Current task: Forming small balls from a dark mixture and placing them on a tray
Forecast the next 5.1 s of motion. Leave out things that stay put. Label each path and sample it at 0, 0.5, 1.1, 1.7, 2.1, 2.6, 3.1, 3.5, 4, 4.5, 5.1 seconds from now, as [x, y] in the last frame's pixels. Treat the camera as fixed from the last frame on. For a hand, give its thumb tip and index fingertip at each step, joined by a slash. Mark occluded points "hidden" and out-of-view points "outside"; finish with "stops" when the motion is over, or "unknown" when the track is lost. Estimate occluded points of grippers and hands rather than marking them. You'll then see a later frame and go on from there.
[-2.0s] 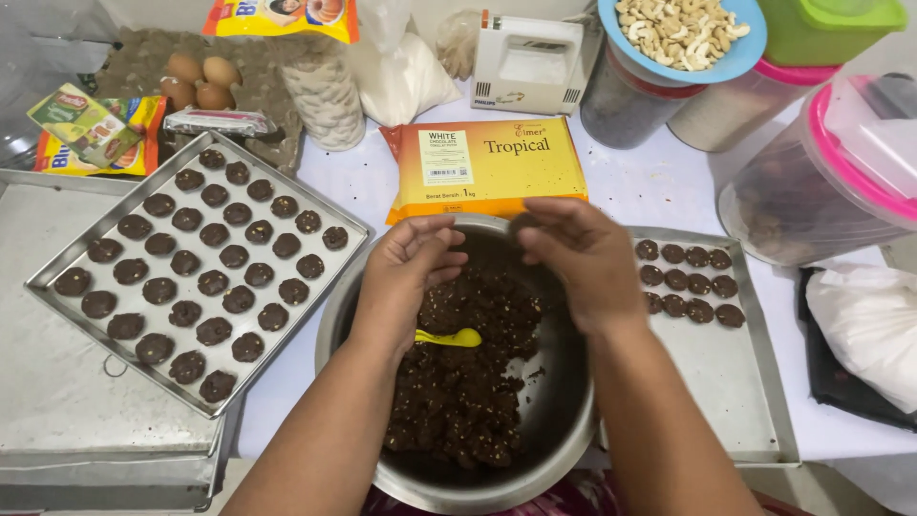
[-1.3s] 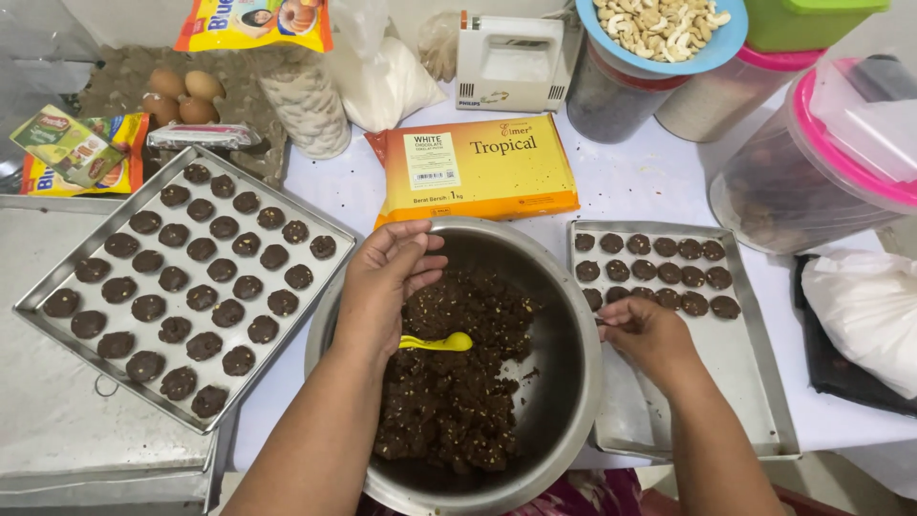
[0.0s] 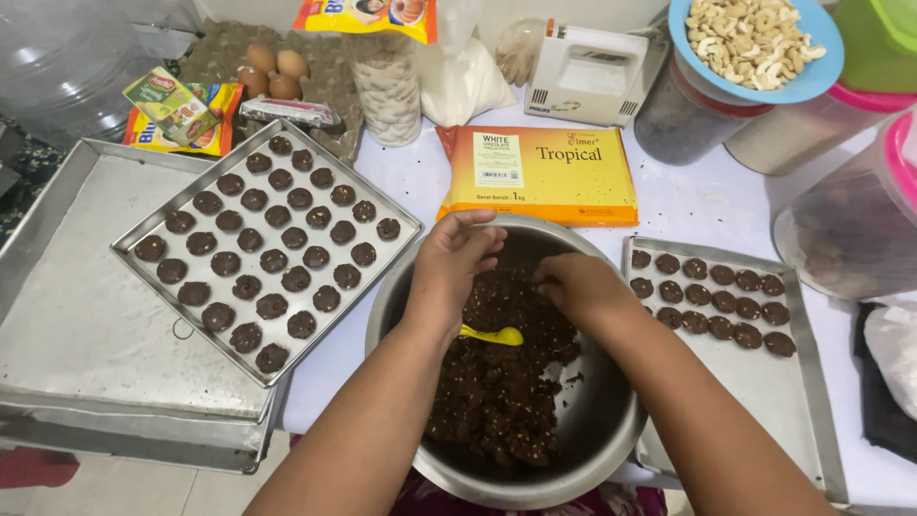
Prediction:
dark chocolate dough ball: [536, 284] [536, 258] [535, 261] [537, 249] [542, 261] [535, 265] [535, 252] stops
left hand: [492, 235]/[493, 216] [525, 244]/[533, 235] [534, 259]/[530, 247] [528, 250]/[528, 238] [541, 268]/[533, 256] [531, 267]/[529, 254] [527, 254]/[529, 244] stops
right hand: [540, 286]/[536, 279] [520, 278]/[530, 240] [532, 273]/[537, 252] [547, 260]/[549, 240] [535, 271]/[546, 242] [538, 262]/[538, 251] [535, 261]/[542, 241] [528, 272]/[542, 239] [529, 268]/[538, 245] stops

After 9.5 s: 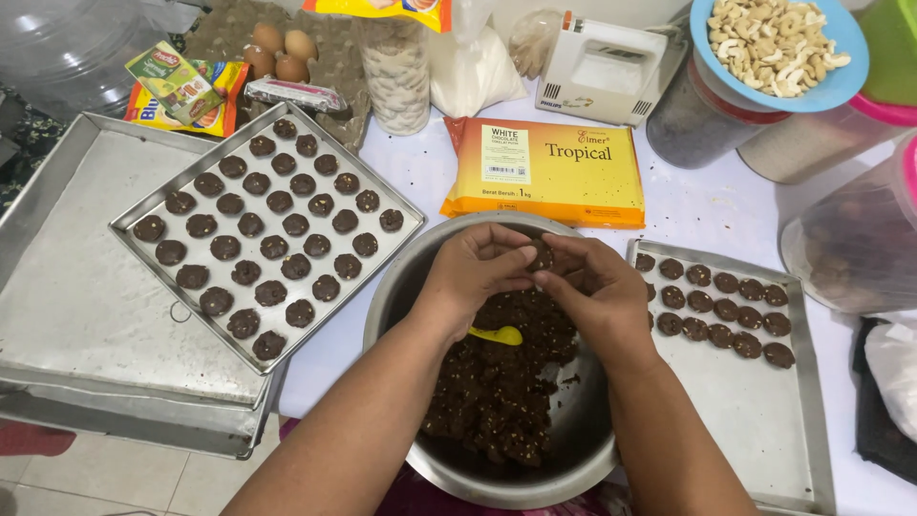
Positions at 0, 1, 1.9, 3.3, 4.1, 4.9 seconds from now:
dark chocolate dough ball: [540, 257] [547, 248] [553, 250] [553, 256] [541, 253] [719, 255]
left hand: [536, 253]/[530, 245] [535, 249]/[536, 237] [546, 251]/[544, 232] [542, 251]/[537, 229] [541, 255]/[536, 230] [513, 234]/[519, 219]
right hand: [533, 276]/[548, 236] [548, 266]/[560, 233] [552, 265]/[560, 235] [554, 265]/[559, 236] [553, 262]/[550, 239] [725, 251]/[730, 231]

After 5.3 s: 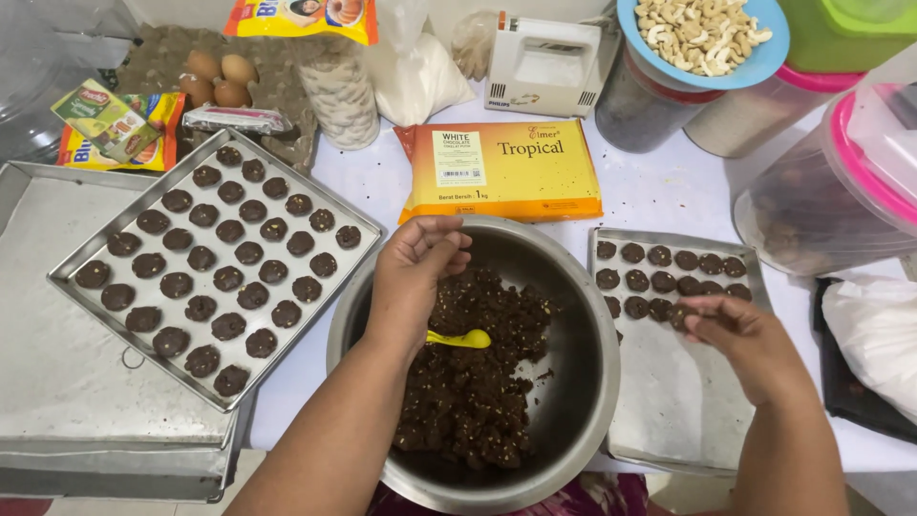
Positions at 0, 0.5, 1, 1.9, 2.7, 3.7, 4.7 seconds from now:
dark chocolate dough ball: [682, 317] [637, 342] hidden hidden [626, 348] stops
dark chocolate dough ball: hidden hidden hidden [472, 253] [487, 254] stops
left hand: [455, 240]/[461, 224] [451, 237]/[457, 223] [445, 234]/[442, 212] [441, 228]/[436, 208] [480, 249]/[473, 231] [487, 249]/[484, 233] [485, 255]/[480, 237]
right hand: [689, 323]/[682, 302] [646, 340]/[645, 333] [540, 265]/[524, 255] [481, 265]/[477, 246] [469, 269]/[474, 231] [481, 271]/[488, 237] [491, 253]/[489, 233]

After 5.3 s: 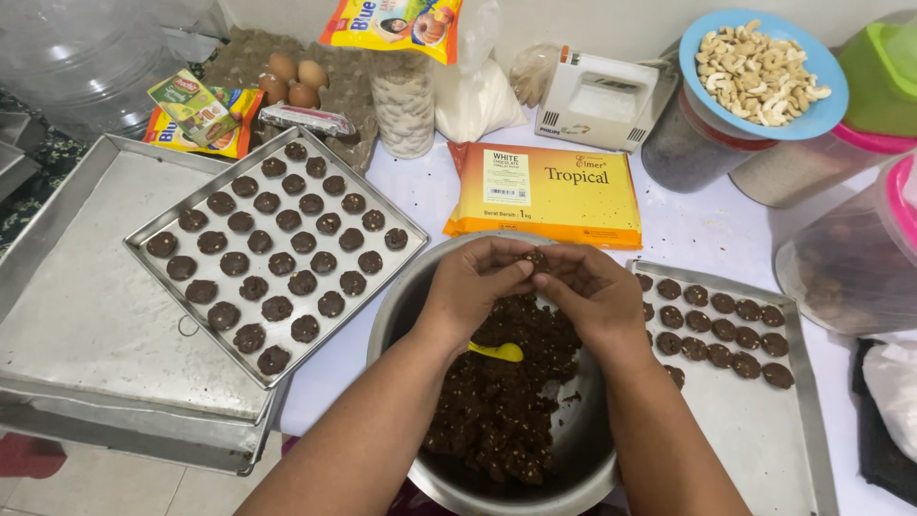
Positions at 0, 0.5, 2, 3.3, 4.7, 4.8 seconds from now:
right hand: [533, 280]/[540, 250] [539, 275]/[543, 251] [537, 276]/[544, 256] [551, 263]/[548, 254] [544, 275]/[550, 229] [543, 272]/[540, 242]

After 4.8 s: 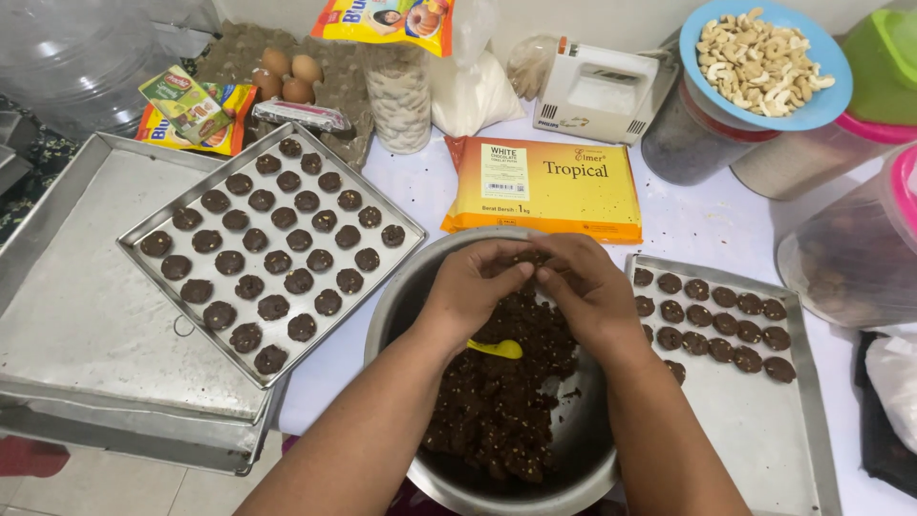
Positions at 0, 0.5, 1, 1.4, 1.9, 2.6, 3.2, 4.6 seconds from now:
left hand: [536, 266]/[535, 248] [535, 260]/[536, 242] [537, 265]/[537, 253] [542, 260]/[538, 247] [531, 253]/[525, 246] [522, 248]/[525, 247] [521, 250]/[529, 240] [531, 262]/[527, 247]
right hand: [542, 269]/[538, 239] [559, 257]/[551, 243] [543, 264]/[546, 253] [540, 270]/[544, 245] [531, 276]/[545, 252] [537, 267]/[549, 255] [543, 268]/[550, 230] [537, 277]/[545, 241]

